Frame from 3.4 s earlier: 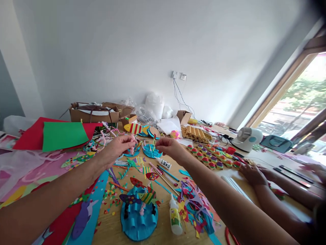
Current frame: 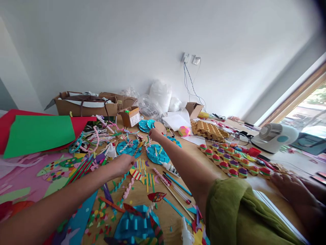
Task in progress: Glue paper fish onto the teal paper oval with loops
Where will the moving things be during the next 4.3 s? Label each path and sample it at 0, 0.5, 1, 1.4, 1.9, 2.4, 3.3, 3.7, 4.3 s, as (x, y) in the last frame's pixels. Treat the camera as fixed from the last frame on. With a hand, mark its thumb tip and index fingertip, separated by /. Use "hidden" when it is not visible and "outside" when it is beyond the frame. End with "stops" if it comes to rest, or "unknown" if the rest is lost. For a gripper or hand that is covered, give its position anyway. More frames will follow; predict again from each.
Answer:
yellow paper fish with red stripes on a pink pipe cleaner: (136, 175) (136, 178) (139, 152) outside outside outside outside outside hidden
left hand: (131, 167)/(134, 170) (131, 187)/(129, 188) (129, 165)/(126, 168) outside outside outside outside outside outside

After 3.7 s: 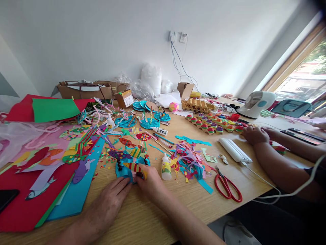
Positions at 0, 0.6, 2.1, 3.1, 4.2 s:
yellow paper fish with red stripes on a pink pipe cleaner: (135, 167) (127, 187) (129, 211) stops
glue bottle with yellow label: (166, 167) (166, 167) (186, 161) (160, 166) (143, 169)
left hand: (118, 194)/(133, 185) (127, 191)/(128, 187) (156, 190)/(163, 178) (118, 196)/(129, 192) (121, 194)/(132, 191)
right hand: (136, 177)/(132, 177) (127, 188)/(127, 190) (196, 165)/(187, 163) (159, 169)/(161, 164) (133, 177)/(140, 175)

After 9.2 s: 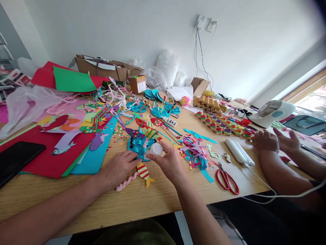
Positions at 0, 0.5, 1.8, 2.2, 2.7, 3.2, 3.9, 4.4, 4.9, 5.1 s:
glue bottle with yellow label: (155, 150) (158, 150) (157, 151) (158, 151) (165, 152) (162, 152) (158, 151) (163, 150) stops
right hand: (149, 152)/(152, 154) (149, 153)/(155, 154) (148, 155)/(155, 155) (147, 154)/(154, 154) (163, 152)/(165, 151) (154, 154)/(158, 154) stops

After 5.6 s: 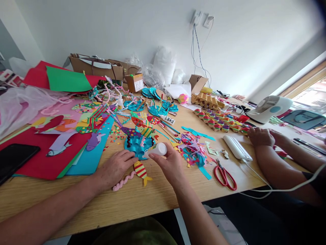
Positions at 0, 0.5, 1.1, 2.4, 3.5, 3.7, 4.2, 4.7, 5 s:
glue bottle with yellow label: (158, 150) (158, 149) (156, 148) (162, 158) (157, 163) (158, 165) stops
left hand: (132, 163)/(139, 162) (132, 164)/(139, 162) (132, 164)/(139, 161) (129, 165)/(141, 164) (128, 167)/(139, 164) (127, 166)/(139, 165) (126, 169)/(139, 170) (127, 165)/(139, 164) (128, 165)/(139, 163)
right hand: (148, 153)/(155, 153) (147, 153)/(154, 152) (146, 152)/(152, 151) (161, 162)/(164, 156) (162, 165)/(157, 158) (160, 170)/(158, 161) (160, 168)/(158, 158) (159, 172)/(155, 163) (159, 174)/(155, 163)

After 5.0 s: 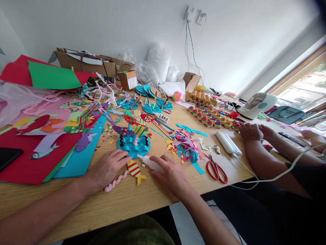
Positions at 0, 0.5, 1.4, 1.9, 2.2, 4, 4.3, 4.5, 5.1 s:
yellow paper fish with red stripes on a pink pipe cleaner: (134, 169) (134, 169) (134, 169) (134, 169) (134, 169) (134, 169) (134, 169) (134, 169) (139, 148)
glue bottle with yellow label: (153, 164) (153, 163) (154, 162) (153, 162) (156, 162) (171, 121) stops
left hand: (121, 164)/(133, 162) (121, 165)/(133, 162) (122, 164)/(132, 164) (123, 165)/(132, 165) (124, 165)/(131, 167) (115, 165)/(126, 165) (118, 164)/(118, 169) (117, 179)/(114, 184) (127, 168)/(124, 173)
right hand: (153, 172)/(149, 161) (154, 168)/(151, 159) (155, 165)/(153, 160) (155, 167)/(149, 159) (158, 166)/(153, 157) (171, 122)/(174, 121) (175, 120)/(175, 119) (166, 144)/(164, 147) (142, 181)/(140, 178)

